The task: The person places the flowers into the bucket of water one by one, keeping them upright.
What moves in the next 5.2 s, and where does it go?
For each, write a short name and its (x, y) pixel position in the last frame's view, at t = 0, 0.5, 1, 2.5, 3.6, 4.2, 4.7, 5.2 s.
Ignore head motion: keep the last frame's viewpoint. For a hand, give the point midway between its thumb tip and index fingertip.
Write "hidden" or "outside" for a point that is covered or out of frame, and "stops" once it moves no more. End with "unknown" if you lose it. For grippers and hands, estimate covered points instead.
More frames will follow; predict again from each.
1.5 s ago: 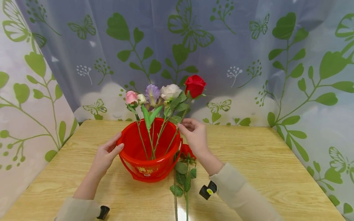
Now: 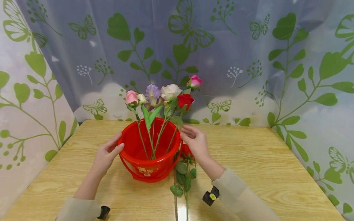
open red rose with leafy stem: (188, 176) (188, 176) (188, 176) (188, 176) (187, 176) (197, 168) (204, 154) (209, 129)
right hand: (182, 129) (189, 140) (194, 155) (186, 190) (187, 189) (194, 182) (200, 167) (203, 145)

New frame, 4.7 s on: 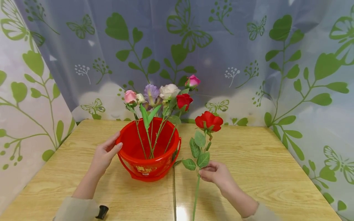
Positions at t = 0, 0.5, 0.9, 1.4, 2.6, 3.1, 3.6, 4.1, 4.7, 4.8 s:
open red rose with leafy stem: (202, 153) (207, 128) (203, 100) (182, 86) (151, 119) (148, 124) (142, 127) stops
right hand: (198, 166) (201, 144) (194, 119) (174, 105) (154, 139) (152, 141) (156, 138) (166, 145) (177, 160) (178, 163)

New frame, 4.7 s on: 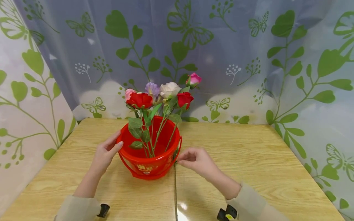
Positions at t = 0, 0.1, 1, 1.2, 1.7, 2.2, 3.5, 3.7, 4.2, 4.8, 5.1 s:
peach rose: (175, 173) (175, 173) (175, 173) (175, 173) (174, 173) (182, 165) (207, 107) (206, 93) (183, 97) (171, 107) (168, 110)
right hand: (178, 159) (179, 162) (177, 176) (175, 176) (173, 176) (180, 170) (198, 122) (195, 110) (175, 114) (169, 125) (168, 128)

